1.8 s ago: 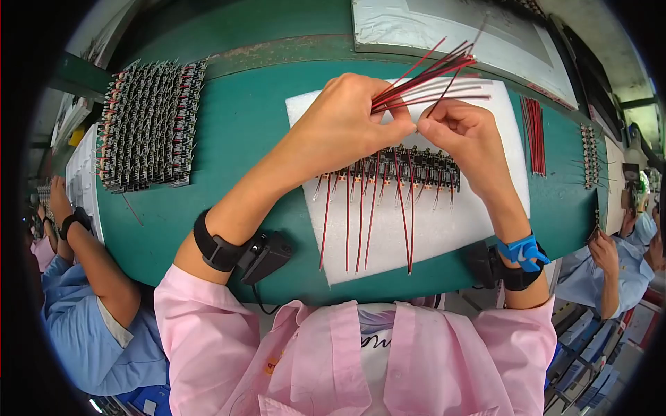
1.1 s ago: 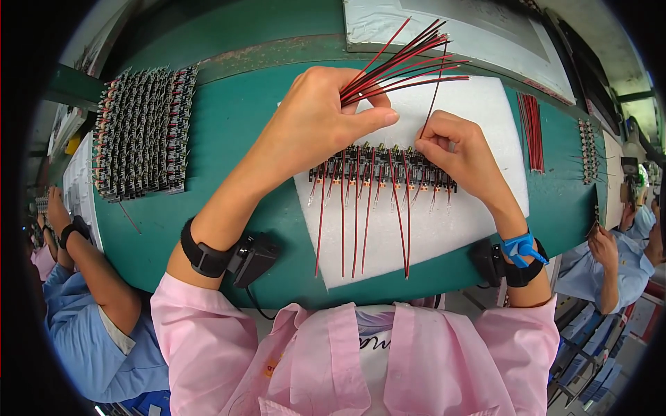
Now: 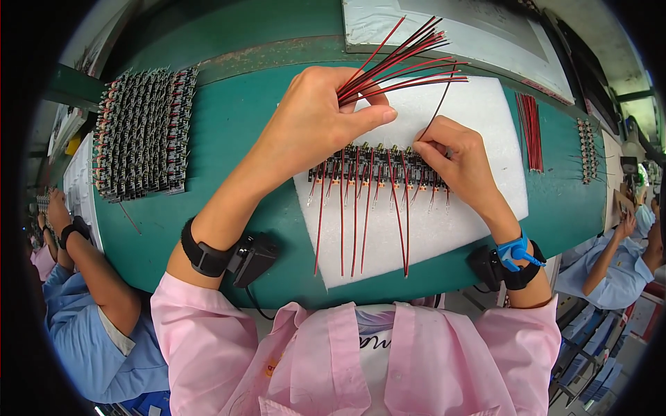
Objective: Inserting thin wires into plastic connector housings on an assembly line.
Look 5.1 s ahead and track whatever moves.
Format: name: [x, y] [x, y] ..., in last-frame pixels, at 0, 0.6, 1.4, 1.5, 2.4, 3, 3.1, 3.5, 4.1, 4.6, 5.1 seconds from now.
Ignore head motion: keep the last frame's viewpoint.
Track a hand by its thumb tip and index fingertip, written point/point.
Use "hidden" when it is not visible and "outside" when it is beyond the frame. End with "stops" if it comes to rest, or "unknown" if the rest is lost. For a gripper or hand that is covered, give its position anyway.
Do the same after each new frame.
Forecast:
bundle of red and black wires: [383, 70] [382, 71] [382, 73] [383, 73] [309, 44] [320, 50] [320, 51] [325, 48] [359, 40] [354, 44] [394, 52]
thin red and black wire: [440, 102] [442, 103] [439, 107] [433, 106] [441, 157] [441, 183] [441, 183] [424, 219] stops
thin red and black wire: hidden hidden hidden hidden hidden hidden hidden hidden hidden [398, 37] [454, 49]
left hand: [389, 116]/[372, 108] [388, 116]/[371, 108] [387, 117]/[370, 112] [387, 116]/[371, 111] [342, 51]/[320, 97] [351, 61]/[326, 101] [355, 61]/[322, 100] [352, 59]/[327, 101] [377, 28]/[409, 48] [385, 31]/[417, 51] [415, 93]/[402, 105]
right hand: [420, 147]/[423, 146] [420, 148]/[421, 144] [424, 149]/[423, 144] [423, 149]/[423, 143] [428, 155]/[426, 149] [430, 154]/[427, 149] [431, 156]/[427, 151] [434, 164]/[428, 155] [402, 94]/[412, 103] [399, 85]/[404, 99] [425, 79]/[421, 89]

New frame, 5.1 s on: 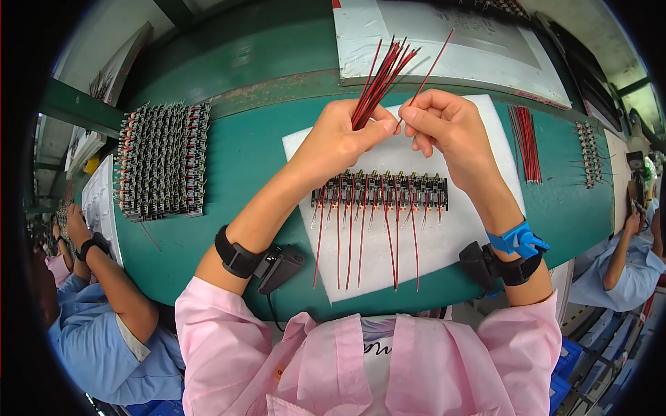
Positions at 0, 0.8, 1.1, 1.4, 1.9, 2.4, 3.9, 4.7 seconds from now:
bundle of red and black wires: [379, 85] [410, 122] [397, 110] [395, 109] [394, 109] [393, 108] [397, 98] [409, 125]
thin red and black wire: [427, 79] [440, 100] [449, 116] [444, 119] [450, 120] [443, 123] [425, 232] [425, 232]
thin red and black wire: hidden hidden hidden hidden hidden hidden [442, 82] [463, 110]
left hand: [399, 122]/[390, 133] [403, 160]/[390, 160] [400, 153]/[384, 153] [400, 149]/[384, 150] unknown
right hand: [408, 108]/[406, 117] [415, 156]/[418, 157] [429, 169]/[434, 169] [424, 170]/[429, 171] [426, 169]/[432, 171] [427, 171]/[432, 172] [421, 121]/[422, 132] [434, 165]/[433, 161]

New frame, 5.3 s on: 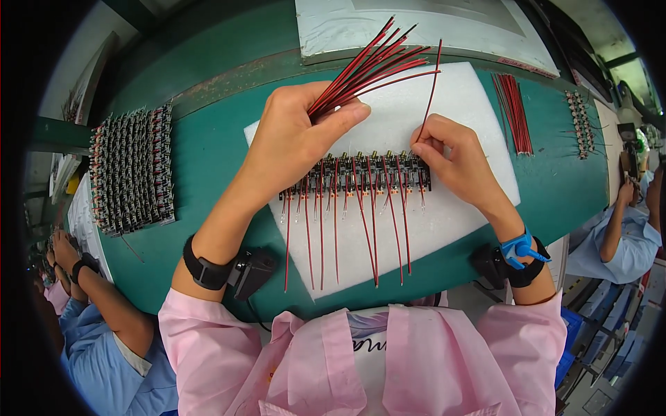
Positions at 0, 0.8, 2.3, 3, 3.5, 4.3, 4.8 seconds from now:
bundle of red and black wires: [356, 76] [334, 65] [387, 107] [359, 84] [342, 74] [335, 70] [294, 53]
thin red and black wire: [434, 89] [391, 146] [439, 70] [434, 94] [434, 122] [424, 218] [424, 218]
left hand: [364, 110]/[352, 111] [323, 80]/[330, 45] [375, 134]/[364, 130] [366, 116]/[351, 116] [356, 99]/[346, 103] [347, 51]/[384, 71] [320, 43]/[359, 65]
right hand: [419, 149]/[424, 148] [423, 215]/[438, 213] [397, 134]/[397, 127] [417, 150]/[419, 148] [419, 156]/[418, 151] [395, 126]/[400, 127] [378, 84]/[384, 98]

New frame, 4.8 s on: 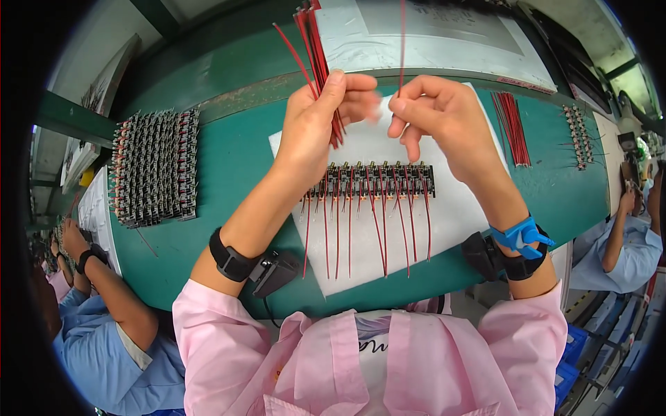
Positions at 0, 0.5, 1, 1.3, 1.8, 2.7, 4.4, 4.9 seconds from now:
bundle of red and black wires: [321, 73] [362, 91] [384, 111] [385, 113] [368, 107] stops
thin red and black wire: [403, 50] [421, 59] [420, 87] [421, 84] [448, 107] [446, 107] [445, 109] [455, 116]
left hand: [343, 66]/[375, 86] [380, 118]/[372, 129] [383, 146]/[373, 149] [384, 151]/[374, 153] [380, 138]/[365, 146] stops
right hand: [391, 103]/[395, 114] [389, 111]/[393, 121] [393, 136]/[392, 136] [394, 141]/[395, 142] [435, 161]/[442, 161] stops

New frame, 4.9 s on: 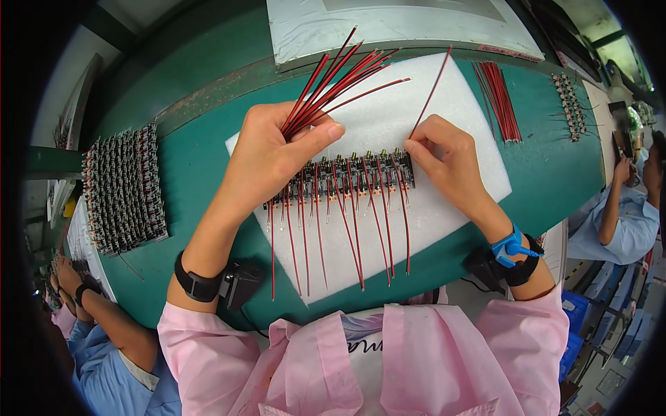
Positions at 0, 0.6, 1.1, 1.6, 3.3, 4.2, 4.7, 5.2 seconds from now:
bundle of red and black wires: [323, 95] [323, 95] [348, 108] [356, 123] hidden [329, 96] [236, 144] [239, 152]
thin red and black wire: [432, 93] [437, 95] [438, 92] [437, 92] [435, 111] [407, 215] [407, 215] hidden
left hand: [340, 129]/[325, 137] [341, 130]/[326, 138] [343, 136]/[318, 151] [345, 150]/[325, 153] unknown
right hand: [412, 145]/[418, 146] [412, 149]/[418, 149] [413, 146]/[421, 147] [413, 147]/[420, 148] [412, 151]/[417, 147] [432, 155]/[430, 149] [417, 164]/[420, 173] [410, 167]/[412, 178]

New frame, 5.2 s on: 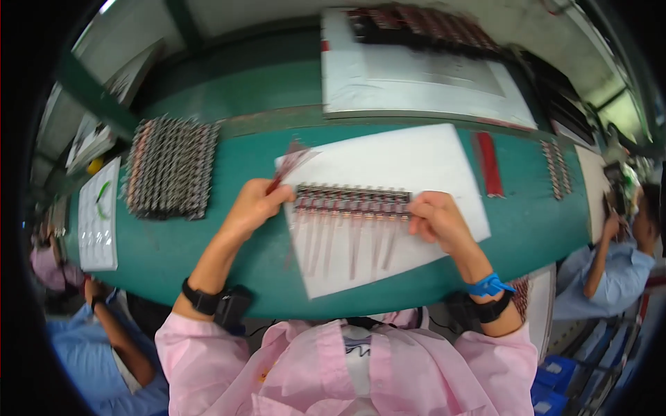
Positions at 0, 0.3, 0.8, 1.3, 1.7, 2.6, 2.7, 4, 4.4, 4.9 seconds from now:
bundle of red and black wires: [286, 170] [301, 148] [393, 147] [360, 162] [297, 191] [126, 189] [124, 187] [108, 195] [200, 239] [269, 243]
black circuit board strip: [353, 202] [393, 200] [567, 243] [571, 225] [565, 219] [579, 245] stops
black circuit board strip: hidden hidden hidden hidden hidden [143, 158] [145, 156] [147, 144] [291, 204] [343, 210]
left hand: [293, 188]/[290, 203] [315, 170]/[312, 190] [405, 176]/[390, 188] [375, 185]/[364, 197] [318, 209]/[305, 236] [141, 194]/[143, 208] [136, 192]/[140, 207] [131, 184]/[132, 205] [234, 239]/[233, 260] [296, 253]/[299, 264]
right hand: [412, 206]/[412, 215] [448, 216]/[448, 226] [577, 279]/[572, 283] [577, 254]/[574, 258] [572, 256]/[570, 254] [502, 174]/[501, 197] [502, 174]/[501, 197] [479, 236]/[481, 249] [392, 159]/[385, 160] [371, 149]/[374, 156]

